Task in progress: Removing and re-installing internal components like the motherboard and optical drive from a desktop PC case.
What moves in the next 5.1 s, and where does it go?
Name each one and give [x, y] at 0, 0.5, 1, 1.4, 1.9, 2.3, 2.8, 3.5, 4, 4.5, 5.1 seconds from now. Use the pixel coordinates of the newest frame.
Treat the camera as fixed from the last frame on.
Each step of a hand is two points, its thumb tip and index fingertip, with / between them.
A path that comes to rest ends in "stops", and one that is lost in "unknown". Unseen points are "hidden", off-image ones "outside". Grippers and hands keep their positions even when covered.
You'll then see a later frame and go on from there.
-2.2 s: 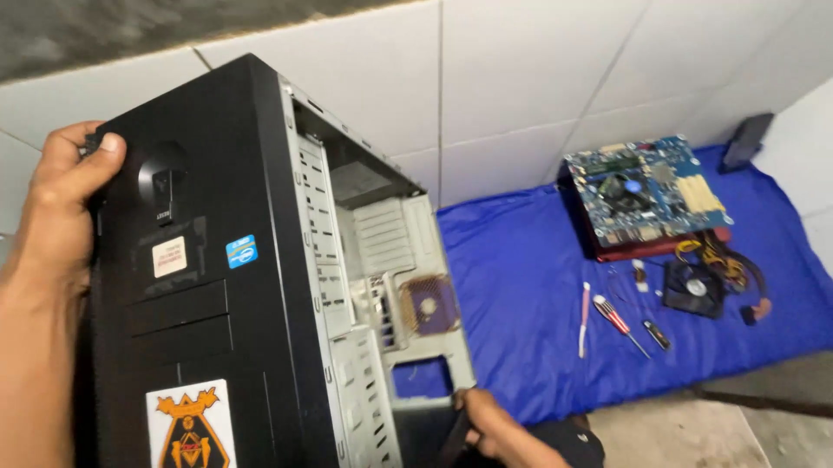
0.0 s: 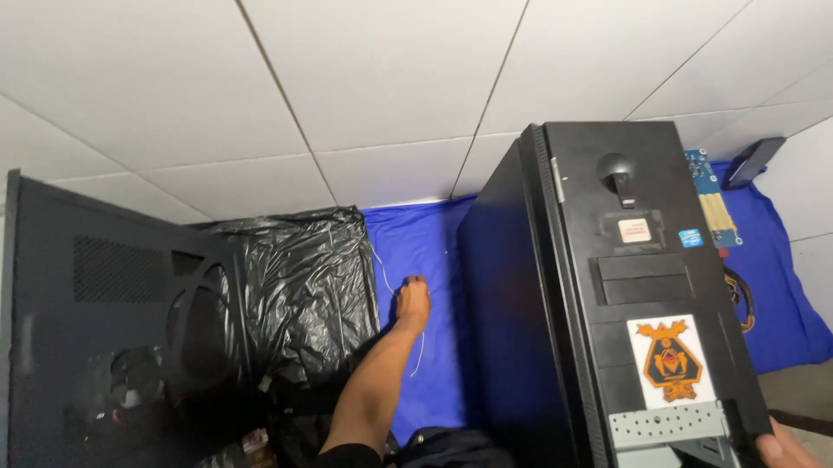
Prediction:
black PC case with stickers and open side: [605, 306] [582, 315] [567, 318] [604, 314] [626, 309] [627, 318] [616, 318] [617, 321] [610, 315] [604, 329] [410, 323]
left hand: [420, 292]/[421, 286] [419, 283]/[430, 273] [458, 146]/[462, 136] [517, 143]/[511, 141] [543, 143]/[534, 145] [533, 142]/[526, 141] [525, 145]/[517, 145] [547, 139]/[535, 136] [543, 149]/[539, 147] [508, 145]/[484, 149] [286, 250]/[286, 263]
right hand: [800, 465]/[788, 434] [697, 448]/[686, 394] [668, 424]/[650, 368] [713, 399]/[705, 358] [737, 389]/[735, 356] [729, 391]/[729, 360] [717, 394]/[725, 349] [605, 179]/[604, 218] [698, 227]/[679, 267] [717, 338]/[675, 339] [524, 331]/[544, 318]

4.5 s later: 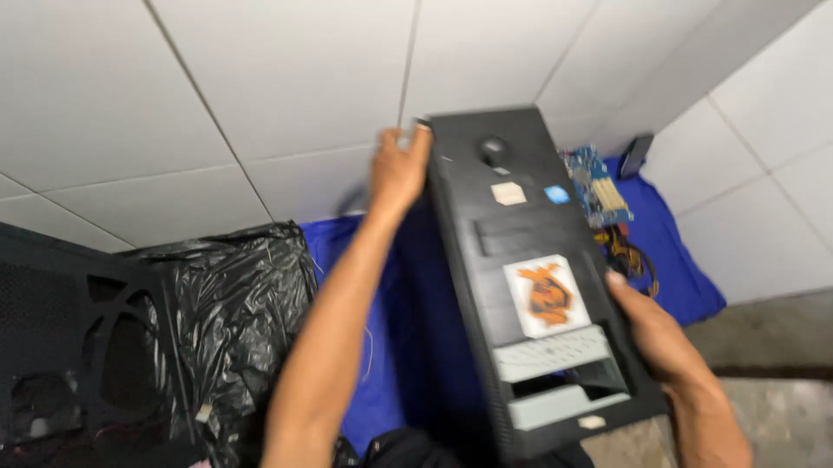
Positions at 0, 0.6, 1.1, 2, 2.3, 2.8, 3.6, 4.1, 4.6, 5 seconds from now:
black PC case with stickers and open side: [521, 286] [348, 311] [383, 309] [421, 301] [423, 296] [432, 295] [446, 287] [434, 287] [431, 287] [440, 284]
pink and white toothbrush: hidden [519, 296] [519, 296] hidden hidden hidden [566, 257] hidden hidden hidden
left hand: [420, 126]/[402, 135] [206, 244]/[210, 262] [248, 271]/[256, 278] [283, 291]/[286, 299] [295, 279]/[295, 285] [521, 384]/[501, 351] [530, 381]/[510, 362] [409, 320]/[404, 317] [424, 351]/[419, 354] [455, 354]/[466, 342]
right hand: [608, 277]/[580, 287] [462, 308]/[481, 296] [503, 289]/[503, 295] [534, 278]/[535, 285] [538, 271]/[536, 276] [521, 285]/[514, 293] [569, 276]/[570, 260] [537, 311]/[546, 285] [536, 310]/[545, 287] [544, 311]/[552, 289]

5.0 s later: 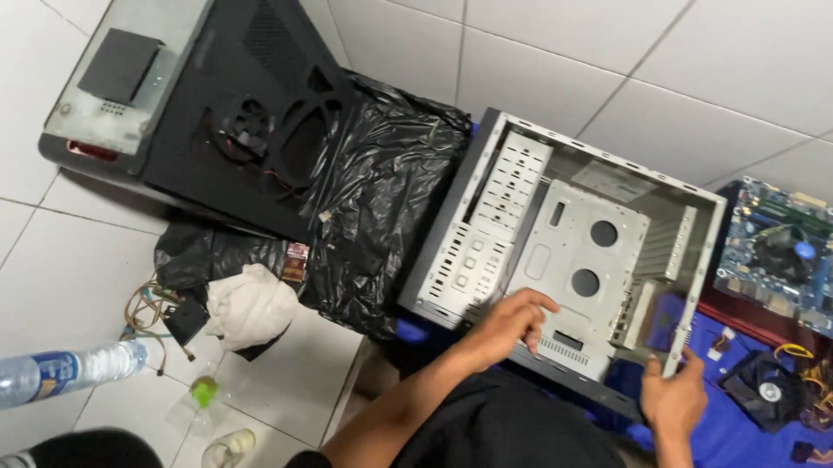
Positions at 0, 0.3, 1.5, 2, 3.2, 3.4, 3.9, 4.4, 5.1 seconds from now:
black PC case with stickers and open side: [562, 260] [562, 260] [582, 265] [581, 264] [578, 269] [579, 265] [587, 265] [534, 231] [500, 205]
pink and white toothbrush: hidden [687, 375] [678, 390] [676, 388] [670, 384] [668, 383] [679, 393] [563, 295] [397, 240]
black plastic drive bay cover: hidden [381, 201] [344, 242] [377, 251] [398, 263] [400, 261] [403, 267] stops
left hand: [530, 311]/[549, 311] [364, 236]/[367, 226] [361, 251]/[336, 253] [391, 254]/[377, 252] [389, 270]/[411, 250] [396, 270]/[407, 248] [393, 265]/[411, 248] [394, 266]/[409, 253] [401, 269]/[417, 243]
right hand: [655, 361]/[683, 350] [657, 384]/[695, 382] [668, 407]/[682, 413] [668, 407]/[680, 415] [661, 402]/[674, 409] [660, 399]/[675, 405] [669, 407]/[685, 412] [560, 306]/[568, 283] [393, 249]/[425, 226]

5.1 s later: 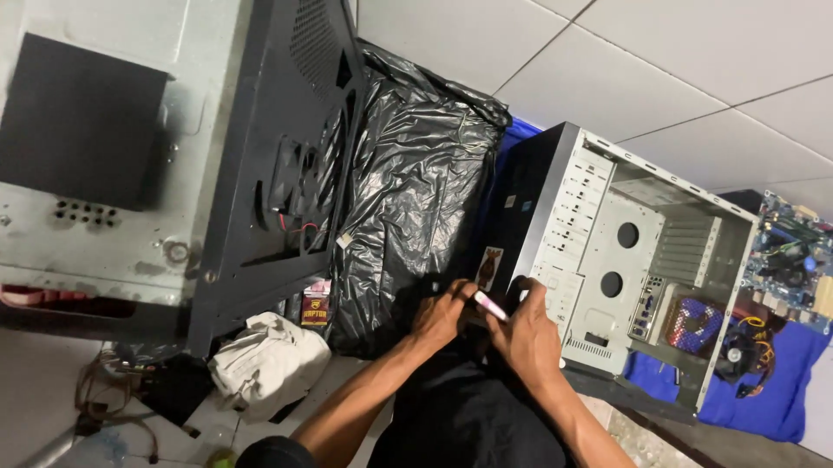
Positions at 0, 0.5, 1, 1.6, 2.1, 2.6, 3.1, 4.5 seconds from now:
black PC case with stickers and open side: [609, 266] [613, 267] [624, 273] [622, 285] [614, 283] stops
blue motherboard with CPU fan: [791, 257] [791, 257] [791, 257] [791, 257] [791, 257] [791, 257] [791, 257] outside
pink and white toothbrush: [491, 307] [509, 313] [541, 310] [688, 382] [709, 375] [670, 367] [683, 371] [698, 388]
left hand: [460, 311]/[480, 283] [454, 304]/[464, 284] [449, 303]/[461, 284] [443, 301]/[449, 278] [722, 365]/[703, 350] [707, 364]/[711, 359] [724, 365]/[714, 359] [825, 330]/[790, 314]
right hand: [486, 317]/[522, 288] [497, 325]/[529, 295] [534, 331]/[562, 300] [708, 404]/[714, 385] [738, 402]/[737, 386] [689, 385]/[691, 372] [707, 387]/[710, 374] outside

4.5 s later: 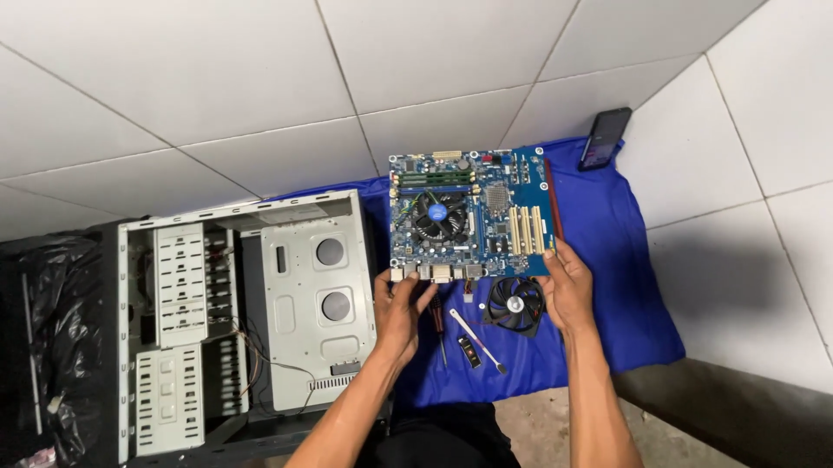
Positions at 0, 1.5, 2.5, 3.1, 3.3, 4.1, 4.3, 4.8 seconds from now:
blue motherboard with CPU fan: [471, 214] [528, 314] [500, 298] stops
silver optical drive with yellow label: hidden [446, 198] [448, 194] [403, 258] [299, 319] outside outside outside
left hand: [415, 275]/[400, 271] [487, 379]/[472, 384] [420, 208]/[409, 215] [330, 297]/[336, 270] [205, 372]/[222, 332] outside outside outside
right hand: [544, 252]/[543, 235] [593, 353]/[598, 332] [570, 343]/[589, 324] [511, 329]/[522, 337] [411, 353]/[422, 363] outside outside outside/[26, 433]

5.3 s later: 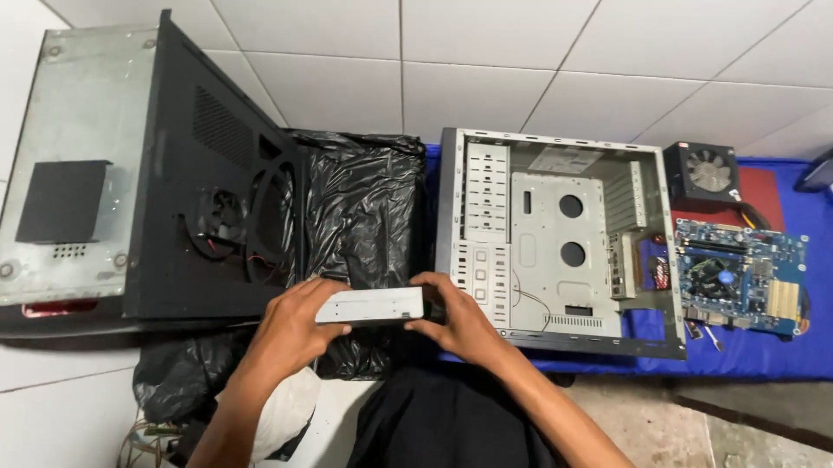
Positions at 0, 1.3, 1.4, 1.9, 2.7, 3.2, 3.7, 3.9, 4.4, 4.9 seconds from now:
silver optical drive with yellow label: [371, 308] [386, 320] [387, 321] [387, 308] [417, 317] [415, 315] hidden hidden hidden hidden
left hand: [346, 332]/[350, 295] [368, 332]/[368, 309] [368, 332]/[368, 308] [370, 326]/[371, 301] [418, 330]/[422, 303] [413, 330]/[418, 306] [415, 333]/[419, 296] [420, 334]/[431, 288] [367, 298]/[366, 280] [389, 303]/[384, 289]
right hand: [410, 328]/[415, 278] [535, 324]/[531, 305] [535, 324]/[530, 305] [536, 326]/[530, 307] [536, 327]/[525, 312] [524, 323]/[512, 313] [518, 317]/[512, 317] [518, 316]/[514, 317] [522, 313]/[515, 307] [519, 311]/[514, 307]

